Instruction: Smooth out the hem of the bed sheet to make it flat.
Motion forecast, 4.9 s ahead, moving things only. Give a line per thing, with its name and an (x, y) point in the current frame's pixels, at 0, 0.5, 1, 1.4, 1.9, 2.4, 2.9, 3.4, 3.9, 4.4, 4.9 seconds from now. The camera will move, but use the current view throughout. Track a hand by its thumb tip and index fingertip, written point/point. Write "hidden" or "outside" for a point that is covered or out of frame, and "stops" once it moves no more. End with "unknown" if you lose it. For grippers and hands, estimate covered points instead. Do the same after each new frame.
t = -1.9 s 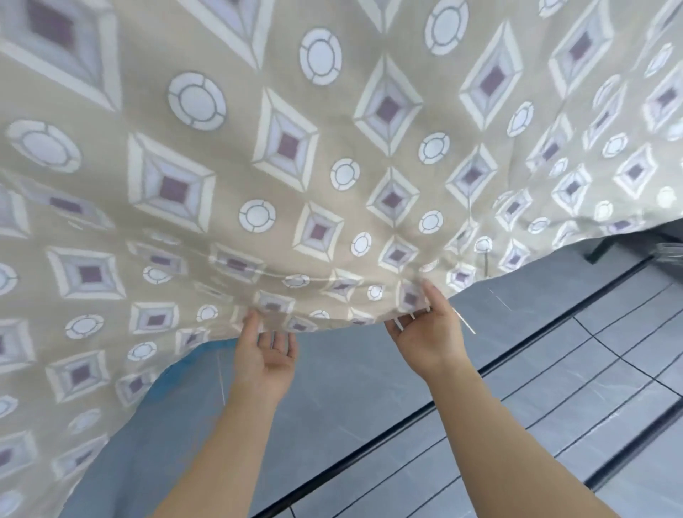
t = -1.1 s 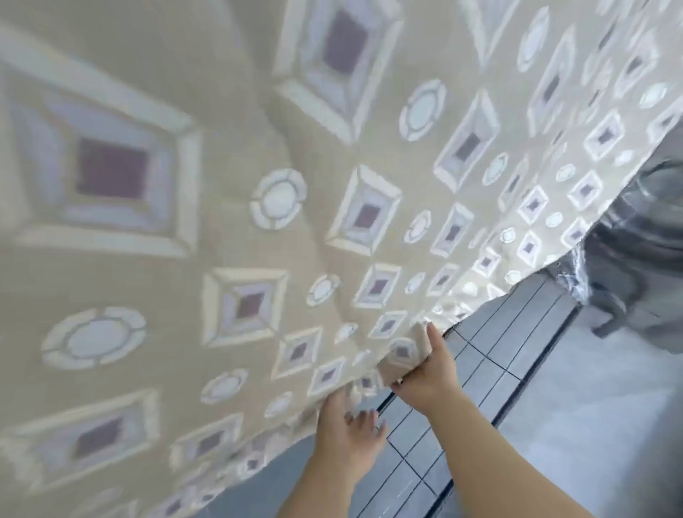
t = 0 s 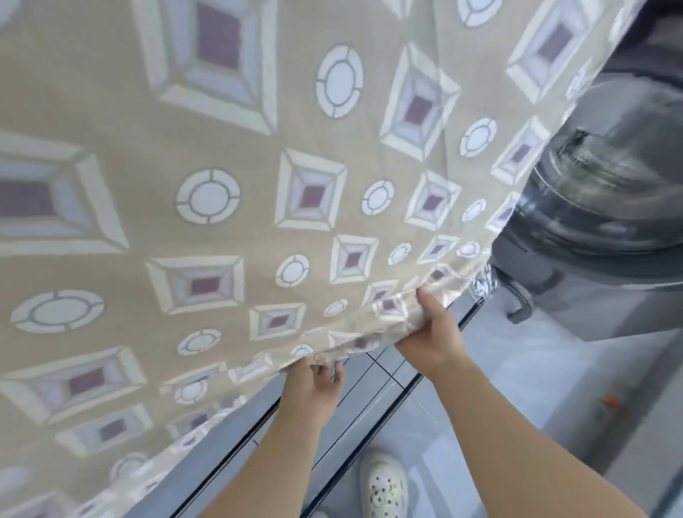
beige diamond-patterned bed sheet: (245, 208) (253, 196) (299, 160) (334, 143) (346, 146) (370, 145) (342, 152) (334, 121) outside hidden hidden
left hand: (321, 349)/(319, 343) (322, 354)/(318, 351) (374, 302)/(377, 301) (408, 254)/(404, 257) (415, 268)/(412, 267) (412, 283)/(406, 273) (413, 287)/(411, 277) (453, 264)/(456, 253) outside unknown
right hand: (408, 289)/(394, 282) (441, 304)/(422, 298) (444, 286)/(445, 281) (493, 228)/(481, 225) (525, 250)/(512, 241) (542, 271)/(549, 265) (512, 288)/(500, 289) (530, 275)/(513, 285) outside unknown

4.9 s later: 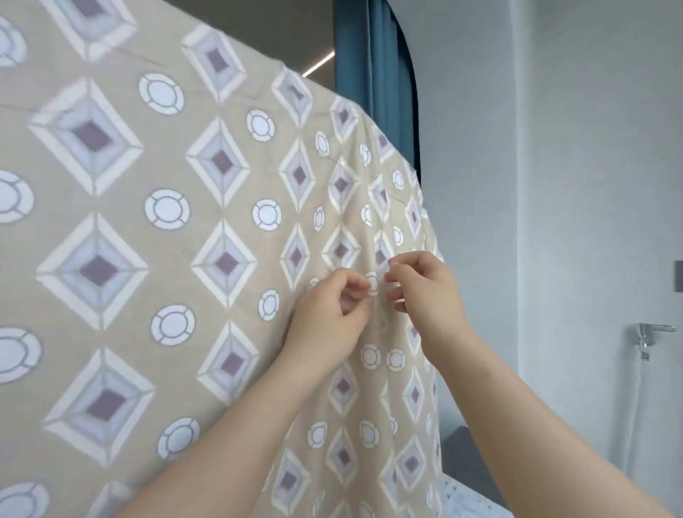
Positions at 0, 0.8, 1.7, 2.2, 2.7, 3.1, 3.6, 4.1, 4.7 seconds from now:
beige diamond-patterned bed sheet: (203, 278) (226, 205) (320, 244) (323, 242) (329, 244) (358, 258) (379, 251) (381, 248) (383, 234)
left hand: (373, 295)/(379, 289) (357, 132)/(368, 125) (382, 109)/(382, 119) (393, 143)/(385, 154) (409, 137)/(402, 146) (437, 171)/(421, 175) (441, 192)/(441, 188) (442, 162)/(426, 172) (458, 145)/(448, 157)
right hand: (394, 270)/(390, 265) (403, 167)/(397, 139) (446, 140)/(431, 141) (435, 195)/(437, 204) (447, 201)/(445, 210) (473, 202)/(479, 195) (479, 209)/(470, 213) (503, 181)/(502, 173) (497, 174)/(504, 166)

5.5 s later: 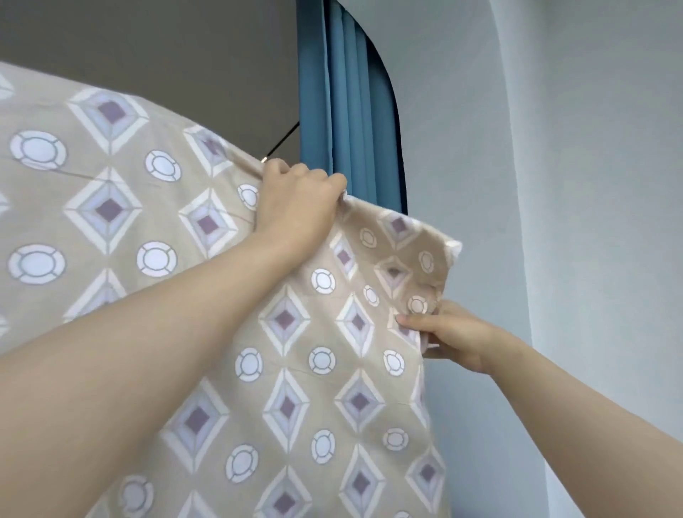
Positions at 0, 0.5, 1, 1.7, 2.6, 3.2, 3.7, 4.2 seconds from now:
beige diamond-patterned bed sheet: (267, 331) (200, 278) (97, 268) (25, 382) outside outside outside outside
left hand: (318, 192)/(327, 192) (309, 214)/(312, 200) (287, 210)/(301, 211) (226, 393)/(232, 371) outside outside outside outside
right hand: (392, 317)/(392, 316) (419, 273)/(423, 276) (288, 289)/(281, 294) (293, 404)/(289, 409) outside outside outside outside

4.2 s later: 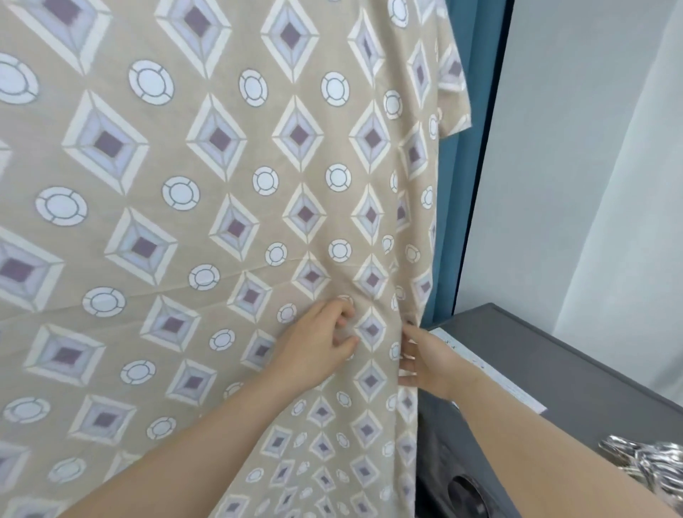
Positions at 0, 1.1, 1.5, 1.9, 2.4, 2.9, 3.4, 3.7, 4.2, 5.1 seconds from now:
beige diamond-patterned bed sheet: (219, 235) (214, 313) (240, 376) (277, 440) (286, 466) (287, 467) (289, 478) (287, 473) (309, 484) (304, 488)
left hand: (354, 334)/(355, 313) (342, 410)/(341, 394) outside outside outside outside outside outside outside outside
right hand: (393, 324)/(382, 334) (392, 431)/(395, 434) outside outside outside outside outside outside outside outside

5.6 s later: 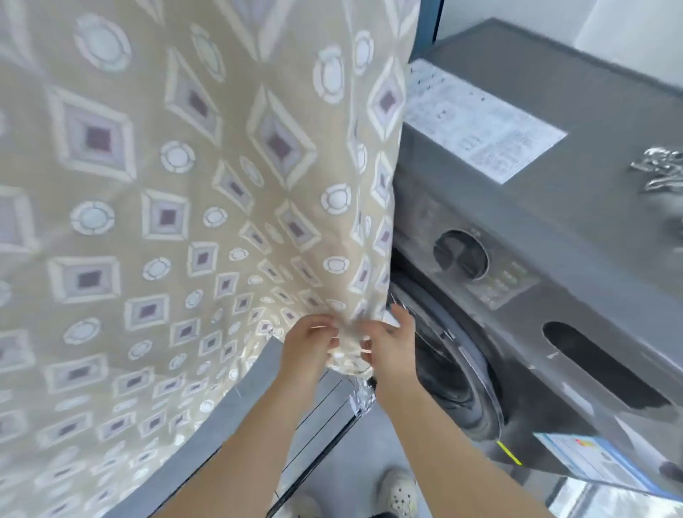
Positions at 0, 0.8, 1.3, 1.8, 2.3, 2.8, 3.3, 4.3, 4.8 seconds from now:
beige diamond-patterned bed sheet: (192, 219) outside hidden hidden hidden hidden hidden hidden hidden
left hand: (334, 330)/(338, 321) (255, 143)/(262, 136) outside unknown
right hand: (358, 317)/(381, 304) (334, 171)/(340, 159) outside unknown

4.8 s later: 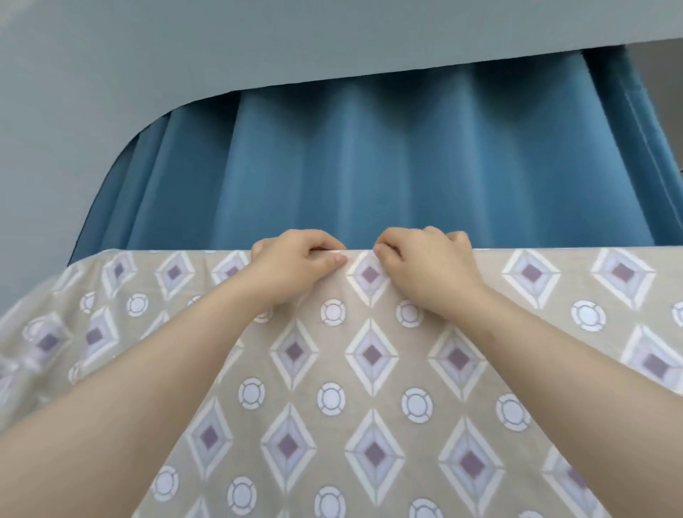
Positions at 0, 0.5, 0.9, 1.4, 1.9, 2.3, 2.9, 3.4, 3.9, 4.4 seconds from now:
beige diamond-patterned bed sheet: (341, 374) (311, 371) (292, 383) (195, 376) (136, 379) (114, 380) (77, 389) (23, 413) (7, 424) outside
left hand: (342, 247)/(346, 254) (308, 244)/(316, 253) (273, 246)/(293, 247) (169, 240)/(187, 243) (64, 297)/(72, 304) (42, 305)/(33, 312) outside outside outside outside
right hand: (383, 235)/(378, 253) (337, 245)/(342, 245) (307, 246)/(297, 243) (222, 233)/(235, 254) (139, 247)/(152, 243) (94, 260)/(108, 250) (89, 263)/(105, 256) (57, 277)/(78, 277) outside outside

